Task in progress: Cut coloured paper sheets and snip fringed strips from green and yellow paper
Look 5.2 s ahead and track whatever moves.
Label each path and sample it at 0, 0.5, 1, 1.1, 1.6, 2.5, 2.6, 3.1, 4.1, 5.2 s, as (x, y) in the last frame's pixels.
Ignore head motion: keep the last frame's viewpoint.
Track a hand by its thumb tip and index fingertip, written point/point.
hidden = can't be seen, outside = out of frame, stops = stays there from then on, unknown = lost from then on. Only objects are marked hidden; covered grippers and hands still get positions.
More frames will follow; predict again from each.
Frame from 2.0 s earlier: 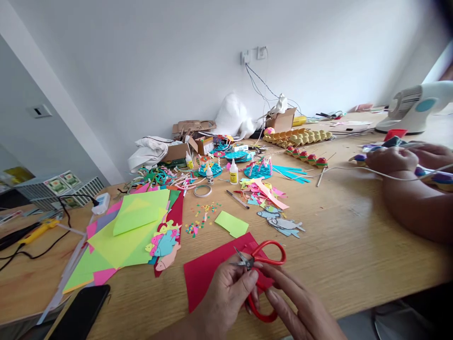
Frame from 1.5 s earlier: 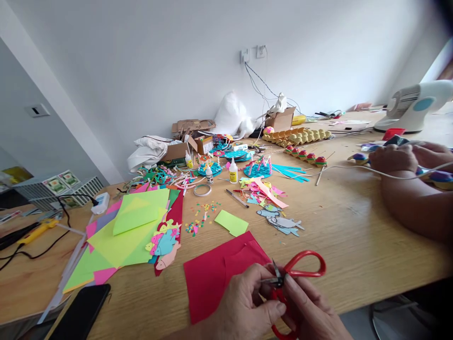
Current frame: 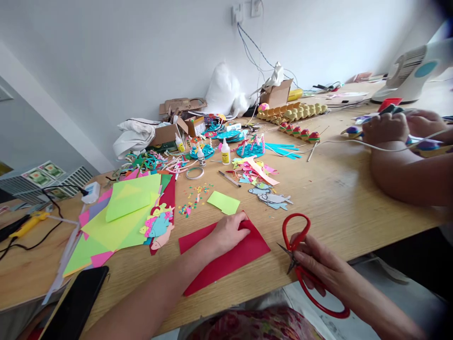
red-handled scissors: (302, 262) (293, 272) (287, 268) (285, 267) (283, 265) (285, 271) (285, 272) (285, 273) (286, 265) (286, 274)
red rectangular paper sheet: (225, 253) (230, 260) (227, 259) (227, 259) (225, 257) (226, 257) (226, 257) (226, 257) (230, 263) (231, 263)
left hand: (247, 230)/(249, 227) (252, 239)/(255, 238) (252, 241)/(257, 224) (252, 245)/(260, 225) (254, 261)/(259, 239) unknown
right hand: (289, 249)/(294, 258) (284, 262)/(291, 267) (286, 261)/(288, 269) (287, 262)/(286, 268) (285, 262)/(287, 270) (289, 271)/(293, 280) (289, 274)/(293, 283) (288, 275)/(291, 284) (291, 267)/(294, 276) (291, 278)/(293, 288)

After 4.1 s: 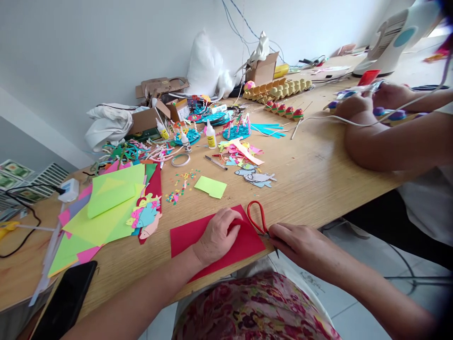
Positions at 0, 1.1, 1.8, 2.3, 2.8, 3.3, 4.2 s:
red-handled scissors: (268, 237) (268, 244) (268, 249) (267, 250) (268, 252) (268, 255) (265, 257)
left hand: (237, 226)/(243, 222) (237, 227)/(244, 216) (249, 280)/(258, 247) (247, 277)/(256, 248) (246, 276)/(253, 247) (246, 275)/(253, 247) (240, 290)/(247, 250)
right hand: (272, 238)/(276, 245) (272, 247)/(274, 255) (273, 253)/(273, 259) (273, 255)/(275, 262) (272, 257)/(274, 264) (270, 261)/(274, 269) (275, 268)/(271, 273)

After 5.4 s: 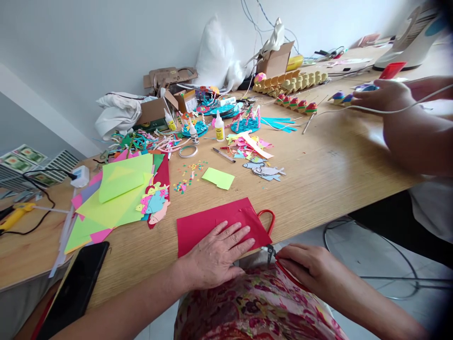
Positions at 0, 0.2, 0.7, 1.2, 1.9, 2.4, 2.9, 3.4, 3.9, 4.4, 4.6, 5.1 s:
red-handled scissors: (272, 249) (270, 249) (267, 250) (266, 251) (264, 249) (262, 250) (258, 252) (258, 253) (256, 254) (253, 256) (248, 257) (250, 253)
red rectangular paper sheet: (221, 230) (221, 229) (221, 229) (221, 229) (224, 227) (227, 227) (227, 227) (229, 227) (231, 228) (232, 228) (232, 229) (235, 224)
right hand: (280, 257)/(276, 267) (278, 255)/(272, 263) (274, 257)/(269, 265) (272, 259)/(269, 270) (271, 254)/(265, 260) (269, 254)/(264, 263) (263, 257)/(258, 267) (264, 259)/(259, 270) (262, 260)/(260, 273) (258, 263)/(257, 277) (253, 262)/(253, 277) (255, 257)/(254, 269)

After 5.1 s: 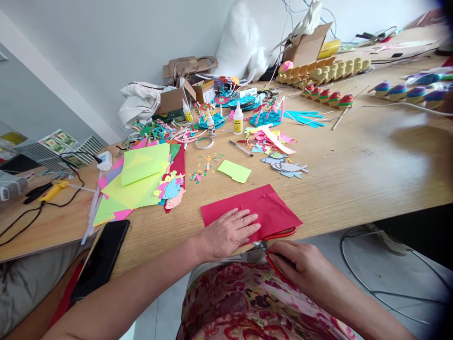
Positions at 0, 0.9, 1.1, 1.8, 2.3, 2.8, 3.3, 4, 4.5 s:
red-handled scissors: (265, 247) (264, 248) (262, 249) (257, 252) (253, 255) (249, 259) (243, 263) (234, 265) (243, 287)
left hand: (249, 241)/(261, 227) (239, 235)/(255, 226) unknown
right hand: (271, 252)/(268, 264) (272, 253)/(271, 266) (269, 254)/(269, 267) (263, 257)/(261, 269) (259, 259)/(261, 273) (254, 263)/(257, 275) (249, 267)/(251, 280) (241, 269)/(241, 279) (255, 288)/(258, 304)

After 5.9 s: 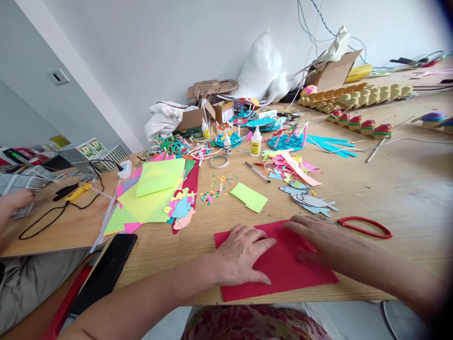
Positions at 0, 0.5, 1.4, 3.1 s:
red rectangular paper sheet: (276, 260) (276, 266) (272, 259) (143, 160)
notched red paper strip: hidden (287, 242) (264, 202) (253, 200)
left hand: (274, 290)/(278, 242) (267, 255)/(276, 227) (235, 230)/(243, 216) (116, 171)/(119, 170)

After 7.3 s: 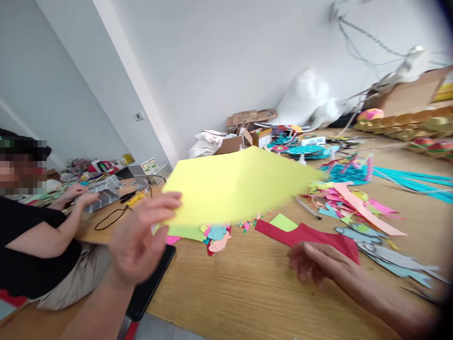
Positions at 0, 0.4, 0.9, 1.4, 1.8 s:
large yellow paper sheet: (237, 184) (311, 257) (336, 293) (341, 321) (325, 309)
left hand: (170, 227)/(180, 217) (245, 299)/(276, 298) (242, 241)/(239, 222) (277, 278)/(284, 262) (266, 261)/(268, 248)
right hand: (298, 247)/(292, 263) (379, 235)/(336, 232) (368, 280)/(346, 263) outside/(371, 320) (382, 294)/(362, 279)

